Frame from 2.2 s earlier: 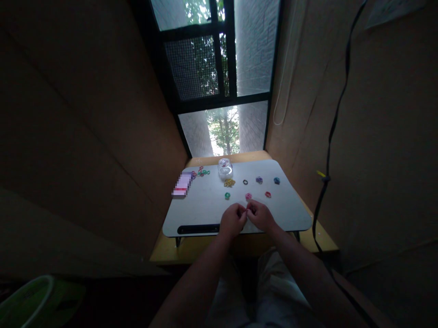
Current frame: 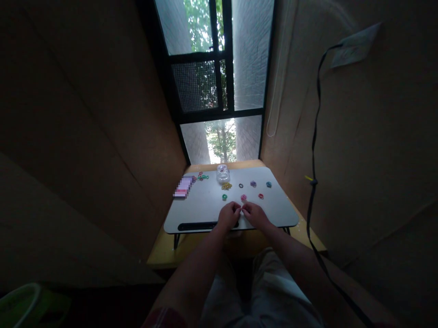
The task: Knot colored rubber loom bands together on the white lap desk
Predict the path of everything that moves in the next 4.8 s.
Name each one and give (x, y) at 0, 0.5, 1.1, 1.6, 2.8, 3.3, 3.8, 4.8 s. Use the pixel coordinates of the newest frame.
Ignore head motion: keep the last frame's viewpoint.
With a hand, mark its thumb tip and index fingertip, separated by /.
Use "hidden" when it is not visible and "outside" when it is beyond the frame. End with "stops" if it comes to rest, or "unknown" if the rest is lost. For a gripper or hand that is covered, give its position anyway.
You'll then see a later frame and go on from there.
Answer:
red loom band: (242, 209) (243, 212) (261, 209) (265, 197) (261, 196) (264, 198) (264, 198) (256, 195)
left hand: (240, 209)/(240, 209) (235, 215)/(235, 214) (229, 219)/(229, 217) (226, 215)/(226, 216) stops
right hand: (244, 210)/(242, 211) (247, 212)/(246, 213) (261, 210)/(262, 211) (265, 193)/(265, 194) (262, 196)/(259, 195) (268, 198)/(264, 193) (266, 197)/(265, 199) (255, 192)/(259, 193)

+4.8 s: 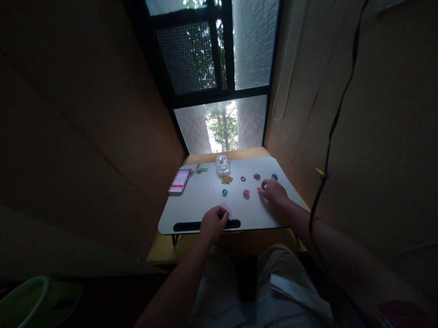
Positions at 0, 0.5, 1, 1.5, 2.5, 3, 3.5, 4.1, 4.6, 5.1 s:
green loom band: (205, 169) (205, 169) (205, 169) (205, 170) (217, 202) (220, 205) (239, 209) stops
left hand: (227, 214)/(227, 216) (226, 211)/(225, 214) (212, 188)/(212, 185) (214, 178)/(211, 172) (217, 205)/(216, 201) (217, 204)/(217, 204) (237, 209)/(237, 209) (236, 211)/(238, 207) (237, 209)/(238, 209) (237, 209)/(237, 212)
right hand: (259, 188)/(263, 188) (244, 212)/(247, 216) (242, 211)/(246, 217) (241, 211)/(245, 217) (242, 211)/(245, 217) (241, 211)/(244, 216) (241, 210)/(241, 210) stops

